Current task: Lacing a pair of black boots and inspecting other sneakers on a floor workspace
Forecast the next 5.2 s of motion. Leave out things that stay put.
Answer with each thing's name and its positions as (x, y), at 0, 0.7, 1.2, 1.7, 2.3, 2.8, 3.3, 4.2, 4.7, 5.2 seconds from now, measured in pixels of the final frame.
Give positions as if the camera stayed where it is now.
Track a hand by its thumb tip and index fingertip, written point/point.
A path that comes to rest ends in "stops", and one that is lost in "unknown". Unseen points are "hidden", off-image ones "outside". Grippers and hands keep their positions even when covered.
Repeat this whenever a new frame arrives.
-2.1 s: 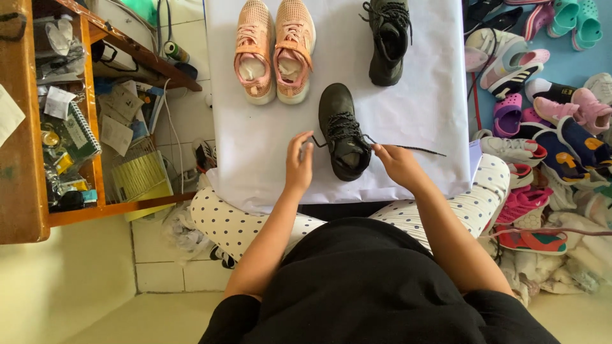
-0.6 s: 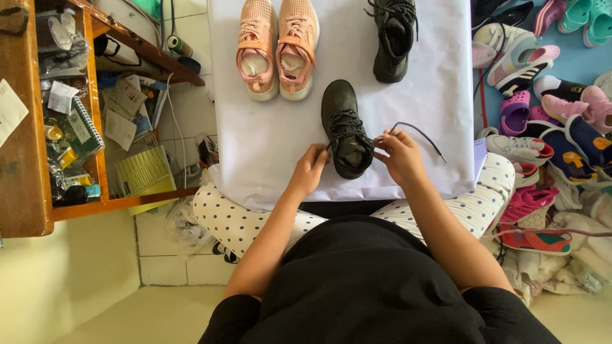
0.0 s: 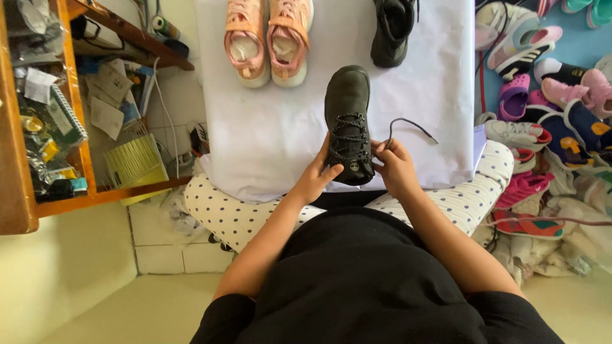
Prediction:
left hand: (345, 163)/(330, 131) (344, 167)/(331, 147) (347, 165)/(333, 149) (348, 166)/(335, 153) (350, 164)/(336, 148) (350, 162)/(335, 148) (346, 153)/(332, 142) (310, 152)/(313, 164) (320, 148)/(322, 151) (345, 119)/(334, 121)
right hand: (378, 152)/(380, 150) (379, 158)/(385, 151) (387, 147)/(396, 148) (343, 158)/(346, 157) (351, 167)/(353, 164) (386, 151)/(373, 138) (377, 151)/(376, 151) (381, 151)/(379, 147) (380, 151)/(376, 138) (369, 128)/(364, 123)

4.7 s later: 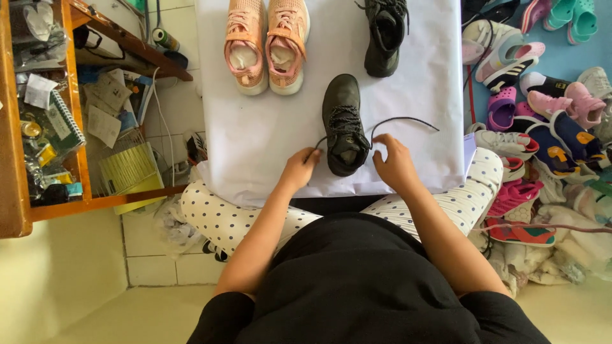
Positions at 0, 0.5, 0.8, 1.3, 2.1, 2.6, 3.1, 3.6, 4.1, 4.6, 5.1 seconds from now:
black lace-up boot: (345, 125) (345, 124) (348, 114) (353, 122) (346, 128) (352, 123) (356, 108) (348, 102) (360, 108) (358, 107) (357, 104)
left hand: (319, 152)/(321, 155) (344, 123)/(333, 125) (351, 163)/(330, 120) (354, 170)/(333, 122) (343, 166)/(327, 133) (348, 168)/(331, 127) (330, 155)/(326, 162) (331, 158)/(326, 162) (325, 153)/(323, 160) (320, 154)/(319, 159) (327, 151)/(325, 151)
right hand: (378, 155)/(374, 142) (367, 132)/(362, 127) (371, 142)/(370, 116) (377, 141)/(375, 124) (365, 155)/(365, 137) (362, 169)/(376, 123) (364, 153)/(379, 113) (359, 145)/(373, 133) (365, 152)/(371, 157) (372, 149)/(377, 159) (373, 149)/(377, 157)

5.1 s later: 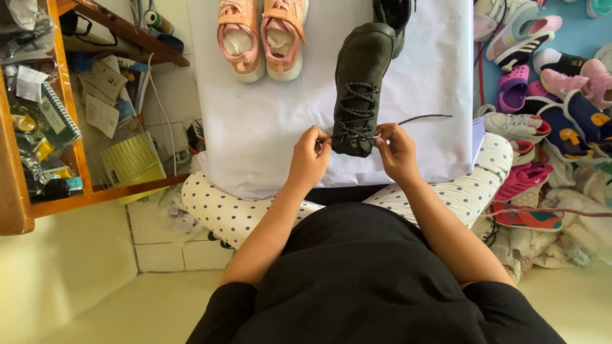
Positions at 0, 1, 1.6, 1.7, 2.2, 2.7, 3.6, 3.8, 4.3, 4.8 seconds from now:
black lace-up boot: (361, 91) (361, 91) (357, 89) (349, 88) (347, 89) (346, 88) (348, 81) stops
left hand: (329, 141)/(328, 141) (336, 138)/(344, 122) (341, 137)/(345, 120) (340, 137)/(344, 120) (337, 140)/(343, 120) (327, 138)/(327, 142) (328, 139)/(329, 139) (330, 140)/(330, 139) (336, 134)/(330, 146) (358, 127)/(350, 130)
right hand: (377, 138)/(382, 147) (377, 138)/(383, 144) (364, 138)/(360, 139) (363, 137)/(359, 136) (362, 137)/(361, 138) (363, 135)/(360, 134) (373, 137)/(355, 129) (372, 139)/(354, 131) (367, 142)/(349, 137) (363, 145)/(348, 141)

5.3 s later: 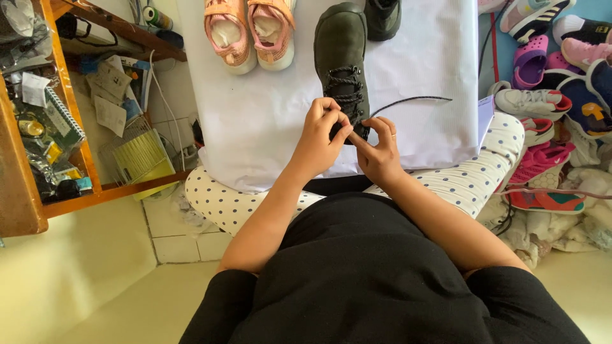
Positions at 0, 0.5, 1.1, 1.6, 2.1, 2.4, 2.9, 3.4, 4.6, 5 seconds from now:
black lace-up boot: (342, 74) (345, 74) (342, 77) (337, 73) (337, 77) (329, 77) (319, 76) (317, 77) (333, 115) (331, 117)
left hand: (353, 126)/(345, 130) (330, 121)/(328, 105) (313, 136)/(312, 143) (320, 132)/(321, 136) (317, 129)/(321, 135) (317, 127)/(320, 132) (307, 114)/(314, 118) (307, 116)/(315, 118) (314, 124)/(316, 135) (311, 112)/(320, 114)
right hand: (362, 135)/(346, 130) (359, 135)/(349, 123) (356, 136)/(357, 116) (358, 133)/(361, 107) (355, 130)/(366, 125) (354, 121)/(363, 128) (347, 98)/(355, 104) (346, 99)/(354, 107) (355, 138)/(370, 149) (352, 140)/(369, 151)

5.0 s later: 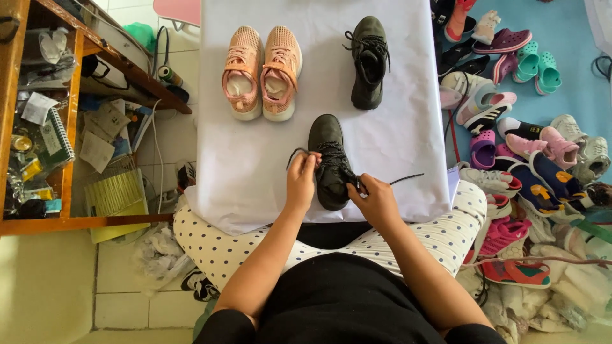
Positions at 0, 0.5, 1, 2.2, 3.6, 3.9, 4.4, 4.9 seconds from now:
left hand: (313, 155)/(321, 158) (339, 159)/(345, 158) (340, 158)/(345, 157) (327, 159)/(331, 158) (328, 160)/(330, 163) (329, 159)/(330, 164) (329, 162)/(329, 165) (328, 164)/(331, 166)
right hand: (349, 183)/(364, 194) (365, 178)/(374, 182) (361, 177)/(361, 171) (336, 163)/(329, 161) (334, 164)/(333, 165) (336, 164)/(334, 166) (335, 165)/(333, 159) (338, 166)/(338, 166)

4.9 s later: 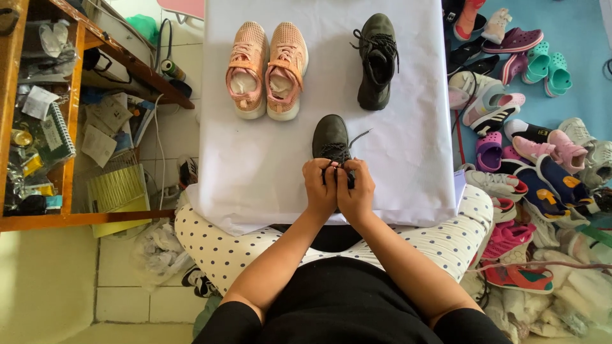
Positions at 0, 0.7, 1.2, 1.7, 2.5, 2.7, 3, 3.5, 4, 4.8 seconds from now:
left hand: (332, 166)/(334, 168) (333, 163)/(336, 166) (338, 173)/(340, 162) (331, 173)/(331, 173) (333, 181)/(320, 180) (332, 181)/(320, 182) (329, 175)/(329, 161) (320, 182)/(315, 181) (314, 183)/(309, 187) (268, 177)/(263, 177)

